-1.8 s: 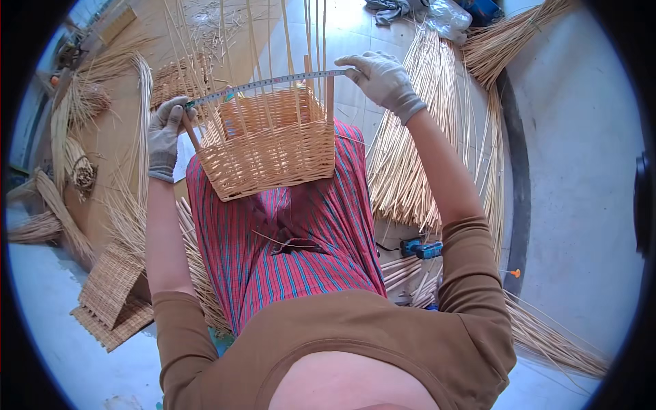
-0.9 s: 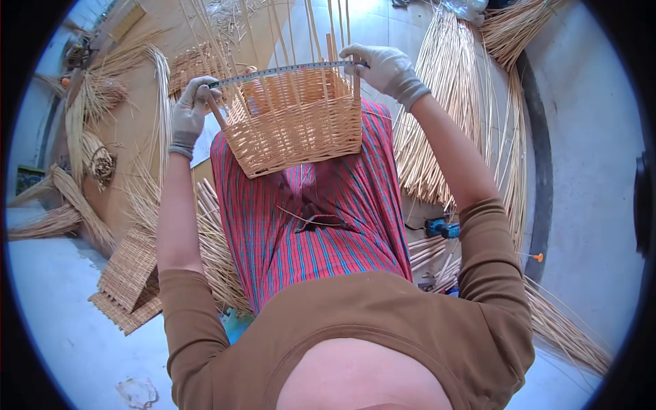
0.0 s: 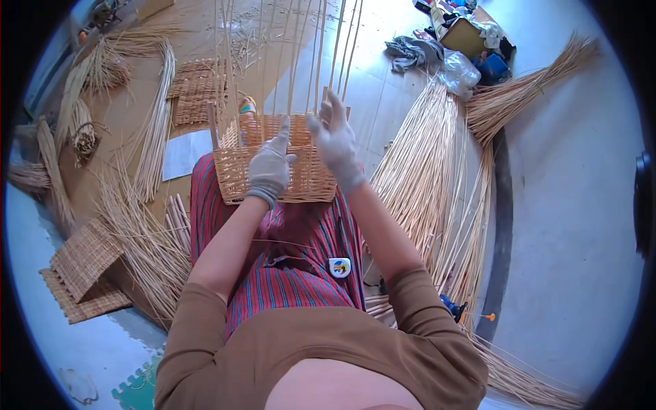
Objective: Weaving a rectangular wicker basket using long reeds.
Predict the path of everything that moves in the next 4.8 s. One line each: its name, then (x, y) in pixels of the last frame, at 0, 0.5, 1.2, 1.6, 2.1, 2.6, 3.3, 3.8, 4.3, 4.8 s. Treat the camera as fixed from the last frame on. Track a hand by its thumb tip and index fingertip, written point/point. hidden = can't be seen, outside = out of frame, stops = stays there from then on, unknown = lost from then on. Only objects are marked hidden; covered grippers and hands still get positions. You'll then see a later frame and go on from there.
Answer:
rectangular wicker basket: (277, 159) (276, 157) (282, 157) (281, 152) (281, 154) (275, 157) (283, 158) (282, 156) (276, 158) (260, 160)
left hand: (291, 158)/(285, 118) (290, 154)/(292, 114) (292, 159)/(295, 118) (286, 162)/(282, 118) (197, 129)/(183, 114) (226, 122)/(218, 114) (207, 116)/(214, 127) (232, 115)/(227, 115) (207, 143)/(212, 133) (193, 142)/(190, 134)
right hand: (308, 120)/(330, 96) (324, 68)/(311, 78) (378, 29)/(363, 34) (377, 14)/(362, 14) (268, 142)/(269, 125) (268, 157)/(267, 146) (269, 170)/(270, 154) (350, 168)/(353, 159) (338, 241)/(343, 242) (367, 243)/(375, 237)

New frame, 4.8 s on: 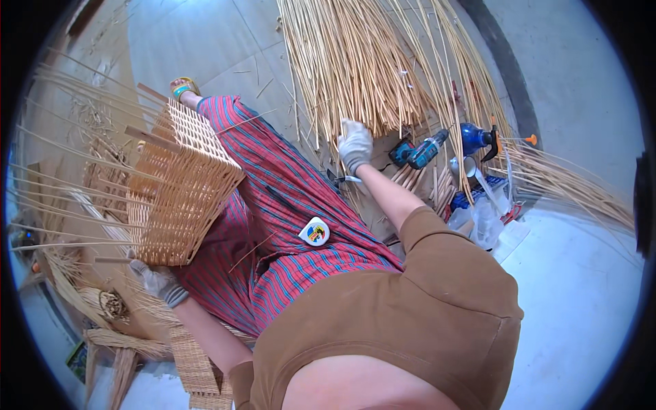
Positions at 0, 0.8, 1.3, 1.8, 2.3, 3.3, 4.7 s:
rectangular wicker basket: (182, 190) (186, 184) (174, 195) (171, 198) (162, 169) (164, 182) (180, 191)
white and blue tape measure: (315, 232) (315, 232) (297, 220) (271, 187) (241, 181) (219, 161) (306, 241)
left hand: (135, 259)/(130, 250) (163, 239)/(146, 244) (286, 216)/(283, 207) (172, 205)/(143, 197) (144, 163)/(124, 150) (159, 182)/(132, 168) (303, 220)/(304, 216)
right hand: (342, 138)/(345, 125) (367, 109)/(368, 113) (300, 233)/(294, 210) (252, 174)/(261, 174) (222, 162)/(234, 169) (203, 139)/(211, 151) (353, 118)/(359, 111)

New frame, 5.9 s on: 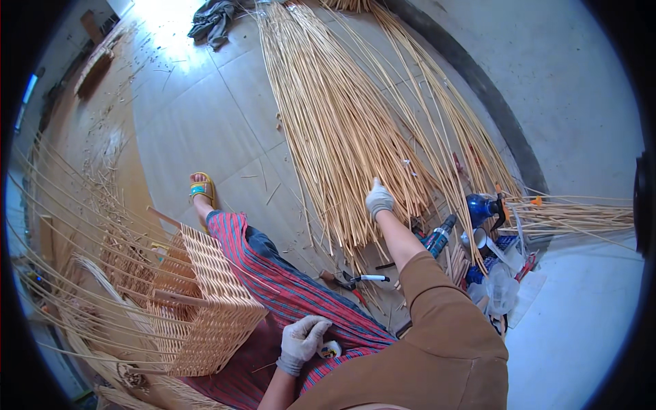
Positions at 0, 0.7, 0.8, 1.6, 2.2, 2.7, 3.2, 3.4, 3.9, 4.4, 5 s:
small bunch of long reeds: hidden hidden hidden hidden hidden hidden hidden hidden hidden (375, 135) (358, 172)
right hand: (371, 192)/(378, 177) (320, 209)/(337, 190) (320, 208)/(338, 190) (384, 209)/(404, 203) (349, 223)/(371, 207) (368, 168)/(386, 147) (394, 198)/(397, 196) (372, 196)/(381, 192) (384, 189)/(393, 181) (384, 178)/(391, 175) (374, 246)/(375, 231)

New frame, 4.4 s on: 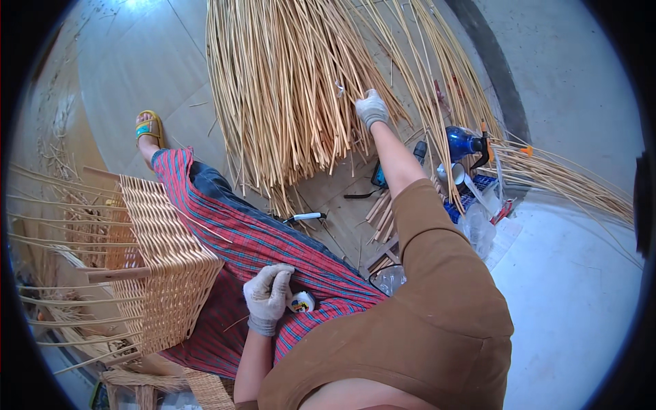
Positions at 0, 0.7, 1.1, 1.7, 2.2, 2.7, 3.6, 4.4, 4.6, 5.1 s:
small bunch of long reeds: (351, 51) (329, 88) (292, 121) (191, 172) (206, 161) (193, 162) (201, 177) (206, 185) stops
single long reed: hidden hidden hidden (280, 112) (307, 381) (423, 97) hidden hidden hidden hidden
left hand: (284, 273)/(290, 270) (286, 237)/(288, 222) (314, 192)/(294, 177) (215, 266)/(218, 260) (222, 262)/(225, 258) (228, 265)/(223, 251) (237, 264)/(228, 250) (237, 266)/(227, 248) (237, 267)/(227, 250) (238, 268)/(230, 252)
right hand: (358, 98)/(367, 96) (346, 175)/(348, 158) (300, 242)/(304, 206) (323, 224)/(308, 209) (335, 381)/(306, 383) (429, 157)/(425, 156) (342, 124)/(347, 113) (344, 120)/(343, 111) (337, 124)/(343, 115) (337, 116)/(344, 100)

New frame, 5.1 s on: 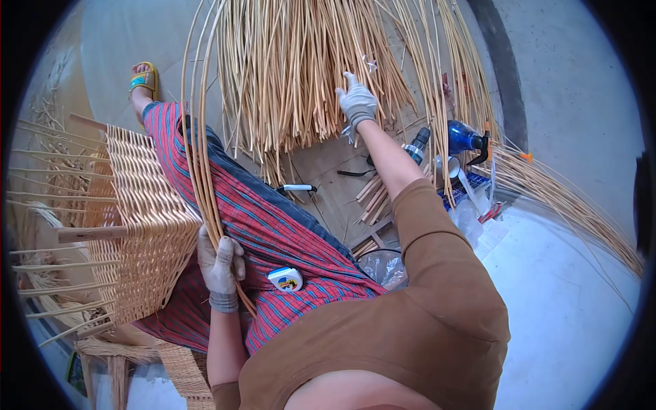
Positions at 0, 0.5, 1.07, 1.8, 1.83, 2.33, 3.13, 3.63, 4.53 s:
small bunch of long reeds: (196, 143) (200, 141) (199, 139) (211, 119) (208, 119) (209, 112) (210, 130) (213, 128) (213, 135)
left hand: (223, 235)/(214, 218) (225, 237)/(217, 220) (226, 237)/(222, 227) (234, 238)/(230, 231) stops
right hand: (341, 91)/(350, 77) (366, 88)/(369, 79) (358, 79)/(360, 66) (323, 54)/(325, 51) (316, 58)/(318, 55) (320, 74)/(325, 61) (310, 65)/(318, 54) (298, 51)/(299, 49) (292, 45)/(296, 41)

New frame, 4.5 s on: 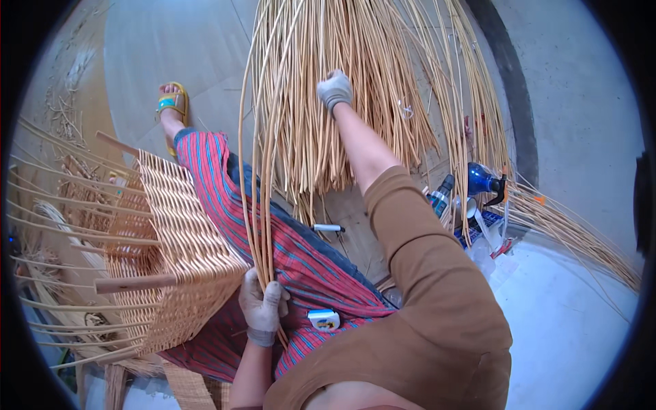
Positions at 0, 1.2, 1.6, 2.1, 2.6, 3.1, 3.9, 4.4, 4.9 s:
small bunch of long reeds: (255, 174) (252, 181) (254, 180) (252, 184) (254, 182) (254, 179) (255, 176) (250, 207) (246, 254)
small bunch of long reeds: hidden hidden hidden hidden (374, 92) (368, 82) (377, 97) (401, 306) (266, 264)
left hand: (274, 280)/(267, 269) (271, 274)/(266, 261) (271, 273)/(266, 260) (270, 275)/(264, 260) (271, 274)/(265, 259) (269, 272)/(265, 261) (269, 266)/(267, 251) (256, 295)/(262, 269) (243, 356)/(235, 338)
right hand: (326, 80)/(330, 76) (363, 134)/(357, 133) (354, 141)/(360, 136) (349, 139)/(356, 134) (374, 141)/(387, 130) (373, 133)/(377, 134) (394, 160)/(385, 157) (359, 385)/(347, 371) (238, 408)/(233, 400)

